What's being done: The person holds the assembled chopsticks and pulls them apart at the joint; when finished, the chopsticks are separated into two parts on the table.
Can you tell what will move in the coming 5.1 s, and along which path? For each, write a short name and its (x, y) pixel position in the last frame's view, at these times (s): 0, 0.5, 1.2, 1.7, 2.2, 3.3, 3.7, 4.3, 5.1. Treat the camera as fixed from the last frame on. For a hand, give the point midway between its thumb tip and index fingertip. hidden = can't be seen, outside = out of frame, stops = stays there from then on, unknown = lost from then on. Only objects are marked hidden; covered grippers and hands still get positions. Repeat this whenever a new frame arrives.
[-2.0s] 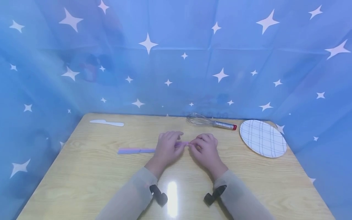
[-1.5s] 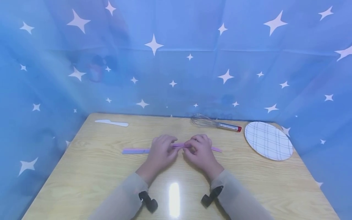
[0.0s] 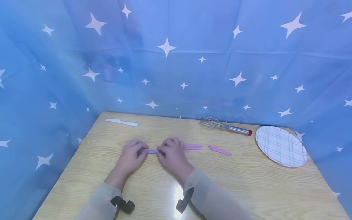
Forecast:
pink two-piece chopstick: (153, 150) (151, 147) (151, 148) (151, 147) (154, 148) (174, 164) (187, 172) (201, 178) (201, 179)
left hand: (152, 151) (153, 151) (154, 151) (153, 149) (157, 150) (175, 164) (186, 171) (199, 176) (200, 178)
right hand: (160, 151) (160, 151) (161, 152) (160, 151) (161, 151) (180, 165) (192, 172) (205, 178) (206, 179)

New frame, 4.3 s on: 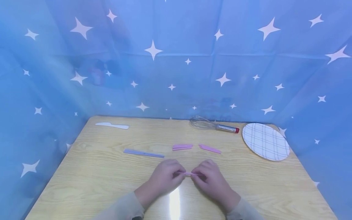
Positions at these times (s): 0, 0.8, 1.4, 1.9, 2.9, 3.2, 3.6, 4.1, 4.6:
pink two-piece chopstick: (188, 174) (188, 175) (189, 174) (186, 167) (191, 155) (192, 151) stops
left hand: (190, 175) (190, 176) (191, 175) (191, 168) (197, 153) (197, 151) (196, 150) stops
right hand: (195, 176) (196, 177) (197, 175) (202, 165) (207, 157) (208, 153) (207, 152) stops

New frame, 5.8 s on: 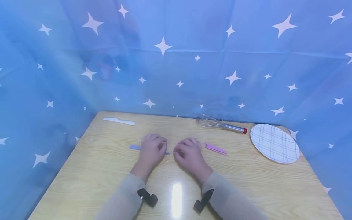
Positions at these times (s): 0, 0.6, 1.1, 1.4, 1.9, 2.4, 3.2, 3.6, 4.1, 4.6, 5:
blue two-piece chopstick: (138, 149) (149, 150) (150, 150) (151, 150) (152, 150) (153, 150) (158, 149) (162, 150) (171, 152) (189, 156) (199, 159)
left hand: (171, 142) (154, 148) (155, 150) (154, 150) (154, 150) (155, 149) (161, 148) (164, 149) (175, 152) (193, 156) (202, 159)
right hand: (178, 152) (160, 151) (161, 151) (161, 151) (161, 152) (160, 152) (163, 150) (166, 150) (176, 153) (194, 158) (205, 162)

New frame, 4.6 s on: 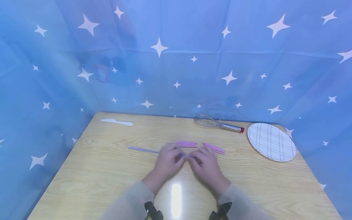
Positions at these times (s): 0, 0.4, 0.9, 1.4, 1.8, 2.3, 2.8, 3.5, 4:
blue two-piece chopstick: (187, 156) (197, 159) (201, 159) (202, 160) (201, 160) (198, 159) (196, 157) (196, 149) (195, 147)
left hand: (191, 156) (200, 159) (203, 160) (203, 161) (203, 161) (201, 160) (199, 157) (199, 149) (199, 148)
right hand: (192, 158) (203, 162) (208, 162) (208, 163) (208, 162) (210, 160) (213, 157) (214, 152) (214, 150)

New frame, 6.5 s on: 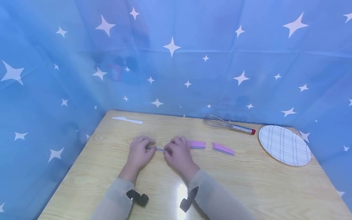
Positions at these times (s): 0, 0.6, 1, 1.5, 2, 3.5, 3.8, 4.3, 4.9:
lavender two-piece chopstick: (158, 149) (159, 150) (160, 149) (161, 149) (162, 151) (196, 157) (203, 157) (209, 156) (208, 157)
left hand: (159, 145) (160, 150) (161, 149) (163, 150) (166, 152) (199, 157) (206, 158) (212, 157) (211, 157)
right hand: (168, 151) (169, 151) (170, 149) (167, 149) (166, 151) (200, 158) (208, 159) (215, 159) (214, 158)

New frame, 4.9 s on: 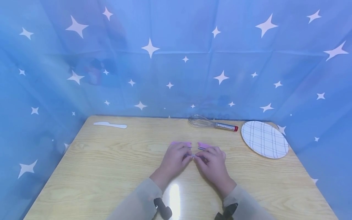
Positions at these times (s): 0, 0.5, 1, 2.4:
lavender two-piece chopstick: (194, 156) (191, 155) (188, 152) (186, 151)
left hand: (197, 156) (196, 155) (192, 153) (187, 151)
right hand: (199, 158) (201, 157) (205, 154) (208, 153)

